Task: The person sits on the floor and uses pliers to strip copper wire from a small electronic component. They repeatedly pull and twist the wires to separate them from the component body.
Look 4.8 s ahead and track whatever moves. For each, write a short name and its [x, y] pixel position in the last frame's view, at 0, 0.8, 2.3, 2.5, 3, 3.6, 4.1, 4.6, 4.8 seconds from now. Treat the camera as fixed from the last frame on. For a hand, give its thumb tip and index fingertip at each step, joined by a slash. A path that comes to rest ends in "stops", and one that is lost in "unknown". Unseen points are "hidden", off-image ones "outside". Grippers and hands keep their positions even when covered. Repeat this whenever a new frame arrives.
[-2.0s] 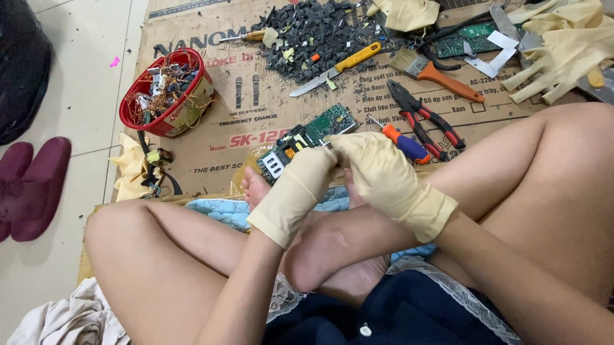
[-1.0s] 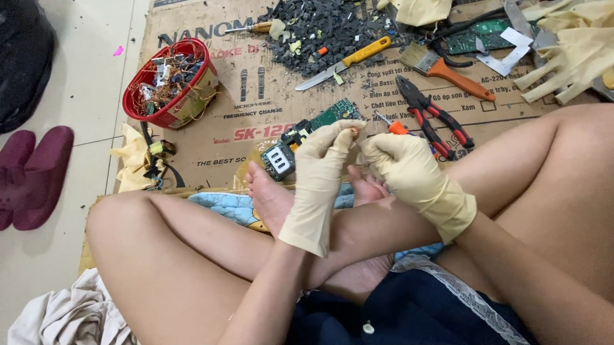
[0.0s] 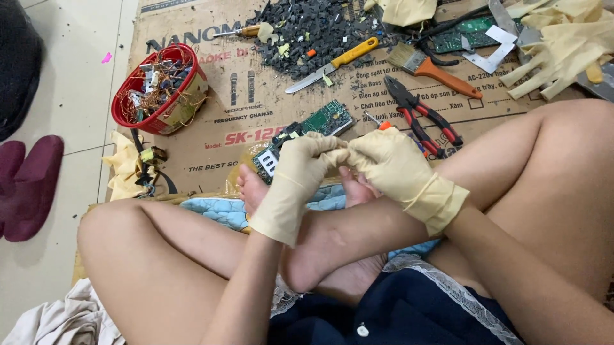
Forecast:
small copper wire coil component: [344, 147] [351, 145] [343, 159] [346, 175] [353, 155] [347, 146] [328, 141] [331, 129] [354, 136]
left hand: [348, 157]/[345, 145] [356, 156]/[352, 141] [348, 177]/[344, 161] [352, 195]/[342, 173] [362, 171]/[346, 164] [354, 160]/[349, 152] [340, 154]/[333, 144] [346, 138]/[344, 125] [366, 148]/[365, 133]
right hand: [344, 152]/[345, 154] [361, 151]/[359, 151] [346, 166]/[347, 159] [350, 177]/[358, 176] [374, 138]/[372, 130] [383, 110]/[360, 129] [354, 138]/[362, 146] [347, 158]/[349, 154] [353, 162]/[351, 163]

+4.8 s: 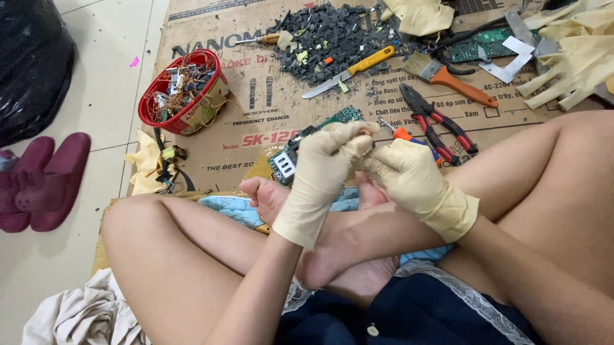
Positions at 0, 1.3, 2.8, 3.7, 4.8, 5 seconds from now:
small copper wire coil component: [366, 134] [357, 138] [355, 168] [365, 153] [375, 165] [360, 171]
left hand: [377, 146]/[377, 130] [364, 145]/[358, 128] [362, 191]/[360, 176] [374, 165]/[375, 155] [371, 174]/[368, 164] [361, 180]/[359, 167]
right hand: [364, 159]/[362, 160] [373, 154]/[366, 156] [366, 179]/[375, 179] [362, 154]/[365, 141] [382, 144]/[367, 134] [415, 121]/[403, 116]

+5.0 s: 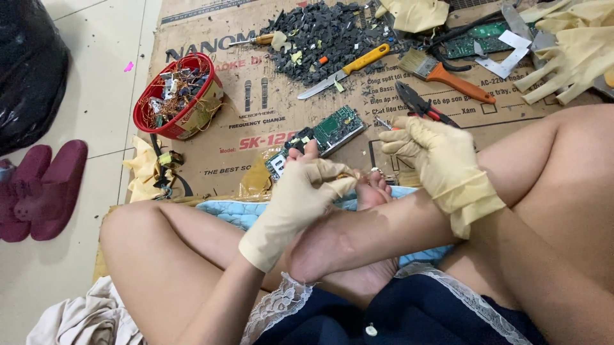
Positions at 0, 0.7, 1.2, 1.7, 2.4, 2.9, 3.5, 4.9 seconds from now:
small copper wire coil component: [353, 175] [351, 140] [356, 157] [371, 149] [351, 158] [366, 151] [337, 184] [357, 163]
left hand: [354, 185]/[352, 171] [358, 153]/[355, 139] [354, 161]/[345, 152] [377, 153]/[376, 143] [355, 169]/[343, 163] [368, 166]/[354, 158] [344, 193]/[329, 189] [365, 176]/[353, 173]
right hand: [407, 124]/[395, 119] [362, 155]/[357, 150] [367, 159]/[367, 175] [364, 159]/[365, 174] [358, 161]/[356, 157] [371, 153]/[368, 154] [343, 196]/[353, 193] [375, 151]/[374, 155]

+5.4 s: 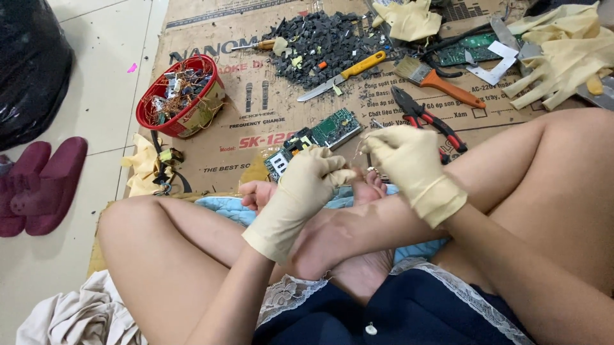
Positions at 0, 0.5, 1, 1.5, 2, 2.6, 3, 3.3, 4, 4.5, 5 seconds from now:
small copper wire coil component: [353, 169] [344, 171] [327, 131] [336, 140] [353, 139] [343, 134] [347, 150] [345, 161] [346, 157] [342, 150] [336, 160]
left hand: [355, 178]/[343, 174] [348, 182]/[344, 177] [321, 129]/[326, 124] [334, 137]/[338, 130] [353, 138]/[355, 131] [344, 135]/[349, 129] [353, 161]/[353, 150] [354, 175]/[348, 162] [350, 173]/[347, 166] [347, 158]/[345, 153] [340, 170]/[341, 168]
right hand: [365, 145]/[361, 142] [394, 133]/[389, 146] [367, 157]/[365, 160] [344, 143]/[341, 143] [347, 159]/[349, 175] [356, 143]/[352, 143] [345, 154]/[343, 147] [344, 159]/[341, 156] [352, 169]/[352, 160] [364, 146]/[360, 149] [356, 146]/[357, 151]

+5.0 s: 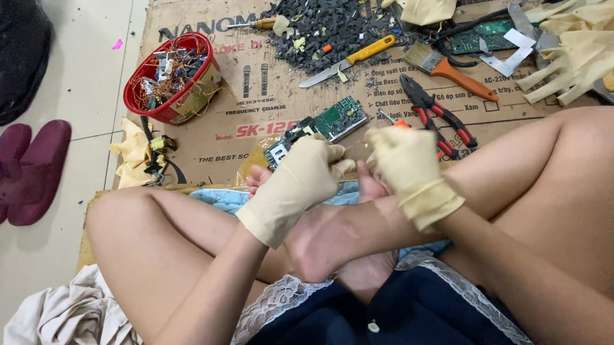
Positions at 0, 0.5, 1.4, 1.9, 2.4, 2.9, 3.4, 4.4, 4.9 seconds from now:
small copper wire coil component: [345, 156] [347, 157] [337, 158] [342, 130] [373, 130] [358, 126] [344, 105] [371, 128] [364, 134]
left hand: [350, 167]/[350, 165] [351, 164]/[347, 162] [341, 165]/[338, 154] [345, 126]/[348, 121] [366, 124]/[377, 112] [354, 132]/[355, 118] [340, 113]/[343, 93] [372, 134]/[377, 120] [361, 143]/[362, 142]
right hand: [367, 141]/[368, 147] [347, 153]/[335, 118] [379, 131]/[404, 109] [348, 156]/[344, 146] [367, 150]/[361, 150] [370, 136]/[366, 126] [400, 103]/[376, 96] [383, 122]/[382, 122] [365, 142]/[368, 134]

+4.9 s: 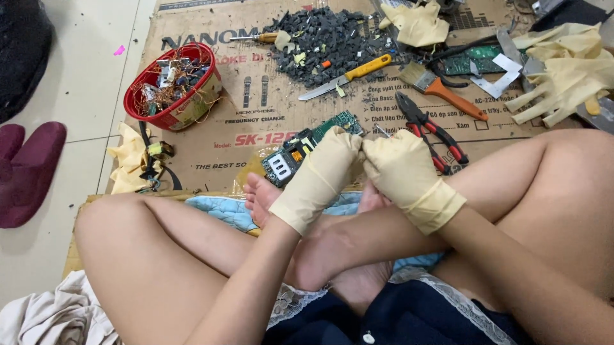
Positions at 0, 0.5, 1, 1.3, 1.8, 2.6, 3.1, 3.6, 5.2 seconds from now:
small copper wire coil component: [362, 147] [393, 135] [393, 128] [379, 147] [374, 142] [367, 144] [362, 149] [322, 143] hidden
left hand: [358, 156]/[359, 154] [392, 141]/[395, 130] [393, 128]/[398, 115] [376, 154]/[375, 144] [368, 165]/[369, 156] [368, 155]/[363, 150] [358, 161]/[357, 156] [316, 141]/[325, 135] [291, 178]/[295, 169]
right hand: [362, 155]/[365, 147] [404, 129]/[400, 144] [397, 130]/[403, 100] [385, 144]/[387, 131] [385, 134]/[381, 145] [415, 132]/[396, 134] [364, 154]/[360, 150] [426, 119]/[414, 122] [359, 169]/[354, 168]

